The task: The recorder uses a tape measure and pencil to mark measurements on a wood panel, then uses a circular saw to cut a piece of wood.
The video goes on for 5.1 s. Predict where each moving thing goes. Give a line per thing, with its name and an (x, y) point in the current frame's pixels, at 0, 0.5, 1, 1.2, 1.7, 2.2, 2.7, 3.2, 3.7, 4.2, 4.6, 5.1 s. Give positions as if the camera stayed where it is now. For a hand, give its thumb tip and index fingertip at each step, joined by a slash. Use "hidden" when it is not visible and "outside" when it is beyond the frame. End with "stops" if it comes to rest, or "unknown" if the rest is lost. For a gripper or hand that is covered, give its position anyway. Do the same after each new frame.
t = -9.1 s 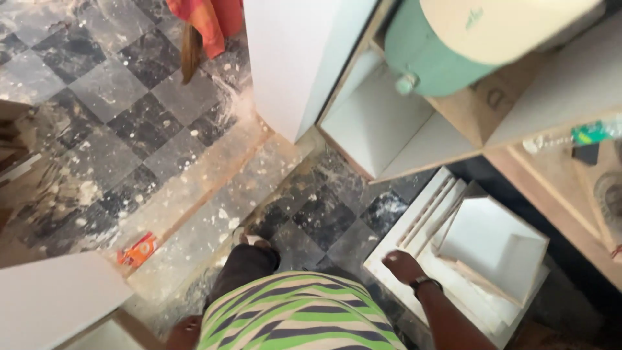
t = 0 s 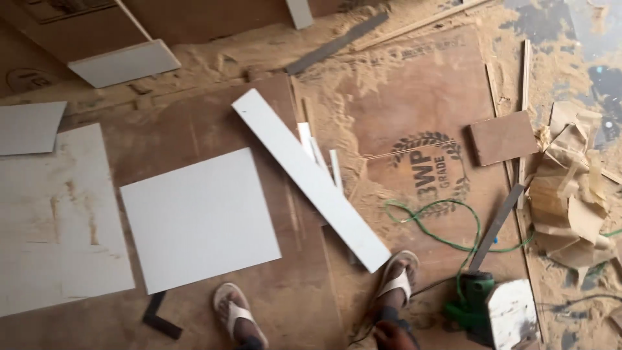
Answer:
white rectangular wood panel: (200, 220) (200, 220) (200, 220) (200, 220) (200, 220) (200, 220) (200, 220) (208, 215) (207, 216) (254, 191) stops
long white laminated plank: (311, 180) (311, 180) (295, 168) (300, 172) (324, 201) (399, 222) (357, 247) stops
blue and white tape measure: hidden (157, 330) (220, 259) (225, 258) (215, 225) (227, 203) (222, 232) (214, 274) (216, 267) (254, 240) (267, 229) (272, 244)
right hand: (377, 327)/(376, 325) (334, 290)/(347, 279) (300, 219)/(317, 188) (306, 209)/(319, 176) (317, 201)/(335, 166) (391, 247)/(399, 233) (305, 240)/(311, 236) (268, 243)/(283, 232) (271, 239)/(278, 239) (325, 218)/(329, 219) (322, 217)/(327, 206) (281, 234)/(282, 231)

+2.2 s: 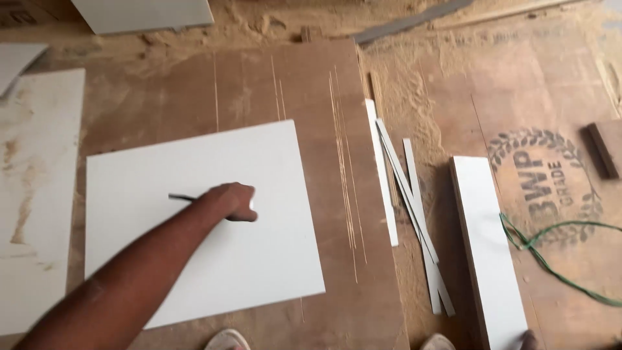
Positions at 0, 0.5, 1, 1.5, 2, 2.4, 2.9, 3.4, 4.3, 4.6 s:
white rectangular wood panel: (200, 226) (200, 226) (212, 225) (210, 226) (287, 195) (288, 192) stops
long white laminated plank: (491, 262) (490, 279) stops
blue and white tape measure: (250, 202) (234, 247) (206, 324) (213, 310) (289, 265) (315, 245) (333, 266) (349, 266) (370, 286) (370, 278)
left hand: (248, 218)/(242, 200) (243, 262)/(225, 226) (227, 326)/(180, 297) (231, 317)/(186, 287) (296, 280)/(286, 229) (326, 262)/(316, 227) (363, 280)/(332, 235) (369, 275)/(351, 224) (367, 264)/(371, 272) (362, 248)/(367, 253)
right hand: (471, 303)/(479, 283) (370, 272)/(372, 269) (312, 272)/(330, 259) (315, 265)/(321, 270) (398, 239)/(402, 243) (398, 236)/(404, 221) (349, 250)/(345, 247) (358, 268)/(354, 258) (372, 247)/(360, 261) (373, 251)/(359, 254)

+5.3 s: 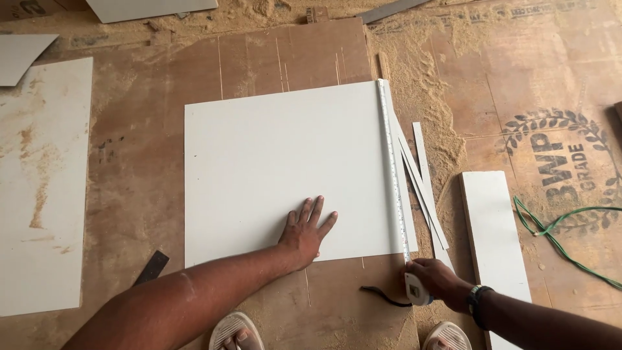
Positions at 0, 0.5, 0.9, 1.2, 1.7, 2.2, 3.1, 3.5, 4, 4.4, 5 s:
white rectangular wood panel: (293, 173) (293, 173) (293, 173) (293, 173) (293, 173) (304, 176) (339, 146) (352, 142) (339, 130) (348, 150) (342, 147)
blue and white tape measure: (418, 288) (424, 288) (424, 286) (423, 285) (347, 283) (246, 232) (206, 171) (204, 179) (229, 264) (254, 281) (416, 220)
left hand: (316, 254)/(334, 212) (316, 251)/(334, 212) (316, 252)/(334, 212) (316, 251)/(335, 212) (357, 243)/(356, 253) (269, 196)/(253, 198) (234, 158)/(204, 123) (234, 169)/(208, 156) (267, 242)/(252, 245) (282, 241)/(275, 253) (402, 201)/(392, 211)
right hand: (411, 263)/(404, 274) (407, 261)/(405, 279) (407, 257)/(407, 282) (406, 260)/(403, 277) (351, 254)/(345, 266) (409, 222)/(420, 219) (413, 182)/(415, 193) (428, 140)/(428, 150) (403, 97)/(419, 87) (403, 98)/(428, 71) (416, 197)/(397, 214)

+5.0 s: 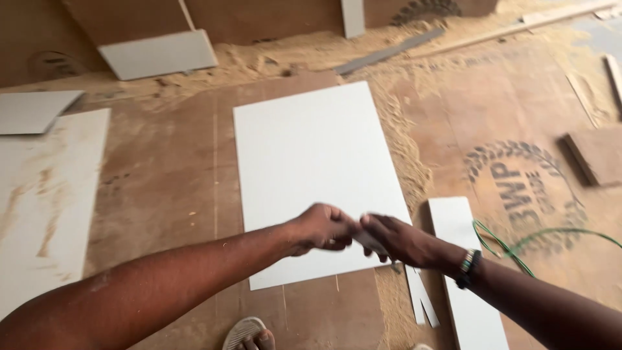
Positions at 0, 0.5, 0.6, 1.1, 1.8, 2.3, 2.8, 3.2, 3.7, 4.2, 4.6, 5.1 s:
white rectangular wood panel: (313, 177) (313, 177) (314, 184) (299, 168) (295, 170) (288, 183) (289, 181) (290, 186) (295, 193) (307, 194) (305, 193) (300, 185)
blue and white tape measure: (369, 241) (425, 236) (429, 240) (416, 251) (354, 247) (404, 253) (411, 257) (425, 279) (414, 250) (425, 330) (434, 259) (456, 269)
left hand: (356, 225)/(352, 234) (257, 256)/(252, 259) (256, 264)/(245, 262) (235, 243)/(241, 259) (237, 250)/(234, 255) (224, 256)/(218, 259) (221, 256)/(217, 261) (225, 252)/(225, 258) (255, 272)/(251, 278) (260, 271)/(251, 280) (235, 256)/(238, 268) (216, 238)/(238, 259)
right hand: (362, 220)/(354, 237) (417, 235)/(418, 236) (418, 233)/(424, 236) (412, 247)/(421, 252) (353, 253)/(366, 257) (400, 256)/(406, 258) (403, 261)/(410, 265) (417, 269)/(420, 277) (406, 230)/(408, 239) (419, 306)/(415, 321) (428, 260)/(434, 265) (449, 270)/(455, 273)

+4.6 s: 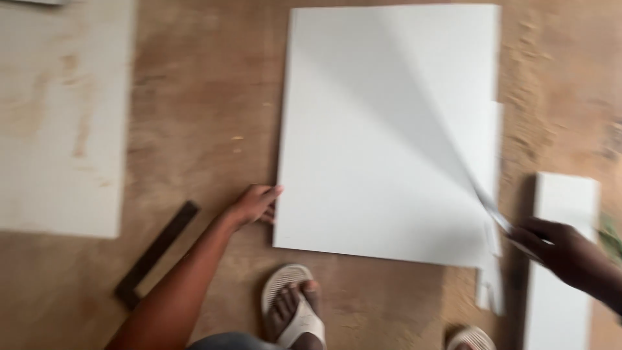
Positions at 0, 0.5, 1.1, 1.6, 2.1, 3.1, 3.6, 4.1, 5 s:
white rectangular wood panel: (385, 132) (386, 121) (377, 129) (347, 126) (360, 130) stops
blue and white tape measure: (530, 243) (538, 252) (516, 242) (482, 234) (489, 229) (484, 222) stops
left hand: (282, 189)/(282, 200) (265, 167)/(283, 191) (275, 191)/(268, 191) (253, 188)/(244, 185) (306, 190)/(303, 171) (373, 269)/(364, 218) stops
right hand: (513, 238)/(516, 243) (524, 249)/(529, 252) (505, 242)/(504, 240) (463, 227)/(456, 228) (467, 223)/(461, 225) (476, 221)/(477, 218) (490, 178)/(492, 175) unknown

